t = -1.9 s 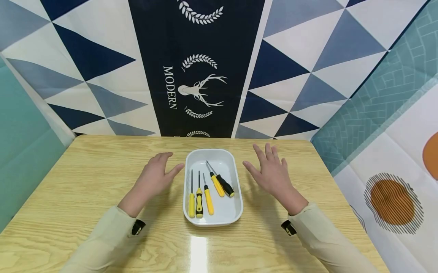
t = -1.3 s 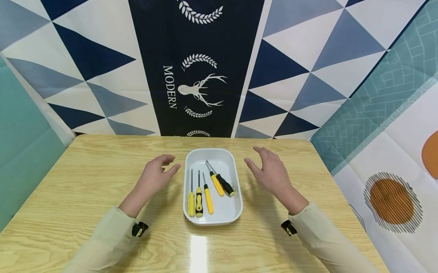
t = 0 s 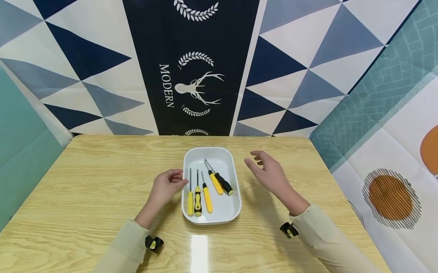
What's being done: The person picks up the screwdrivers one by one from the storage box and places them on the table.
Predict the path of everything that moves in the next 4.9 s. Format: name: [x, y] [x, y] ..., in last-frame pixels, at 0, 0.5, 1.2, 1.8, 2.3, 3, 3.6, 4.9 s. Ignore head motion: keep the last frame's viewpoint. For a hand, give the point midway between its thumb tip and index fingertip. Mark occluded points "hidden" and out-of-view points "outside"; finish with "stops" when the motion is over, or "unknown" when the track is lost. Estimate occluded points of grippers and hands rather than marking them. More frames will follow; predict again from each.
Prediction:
right hand: [256, 156] [253, 159] [251, 163] [248, 168] [244, 172] [238, 177] [231, 181] [216, 189]

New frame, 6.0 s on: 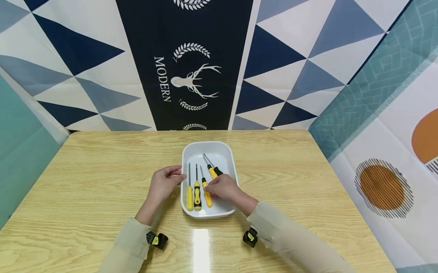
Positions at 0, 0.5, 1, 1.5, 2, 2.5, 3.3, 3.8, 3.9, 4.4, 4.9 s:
yellow screwdriver with black collar: [206, 189] [206, 189] [206, 189] [206, 188] [205, 188] [206, 188] [204, 185] [203, 183] [204, 182] [207, 178] [209, 175]
right hand: [213, 190] [213, 191] [213, 191] [213, 191] [212, 192] [212, 193] [211, 187] [210, 185] [210, 184] [213, 180] [215, 177]

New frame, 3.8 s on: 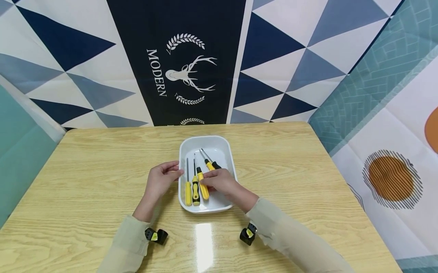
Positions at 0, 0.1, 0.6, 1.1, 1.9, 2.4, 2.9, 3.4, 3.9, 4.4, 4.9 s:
yellow screwdriver with black collar: [201, 178] [202, 178] [205, 174] [206, 170] [208, 167] [214, 164] [222, 161] [228, 158] [235, 158] [240, 158] [244, 159]
right hand: [208, 180] [208, 180] [211, 176] [212, 172] [215, 169] [221, 165] [229, 162] [235, 160] [242, 159] [247, 159] [251, 161]

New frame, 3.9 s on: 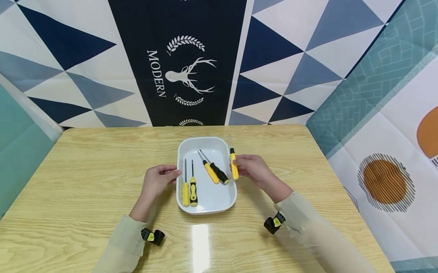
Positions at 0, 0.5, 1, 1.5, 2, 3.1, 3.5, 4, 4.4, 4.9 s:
yellow screwdriver with black collar: [233, 159] [238, 159] [242, 160] [244, 164] [245, 166] stops
right hand: [240, 161] [245, 160] [249, 163] [252, 165] stops

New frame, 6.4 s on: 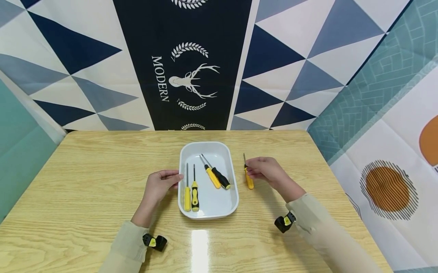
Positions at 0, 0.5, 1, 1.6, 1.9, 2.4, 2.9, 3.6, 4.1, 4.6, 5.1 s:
right hand: [254, 164] [247, 165] [240, 168] [233, 171] [229, 172] [224, 175] [218, 178] [213, 181] [209, 184] [207, 186] [206, 188]

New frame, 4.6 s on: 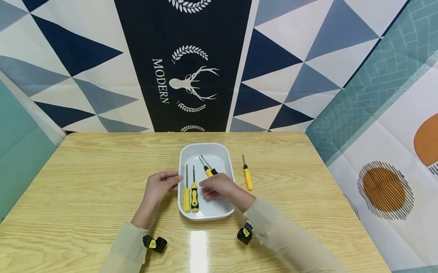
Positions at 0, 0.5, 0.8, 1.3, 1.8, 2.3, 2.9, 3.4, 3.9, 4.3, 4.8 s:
right hand: [207, 186] [206, 189] [205, 189] [204, 189] [203, 189] [201, 191] [201, 193] [201, 194] [202, 192] [205, 187] [206, 184]

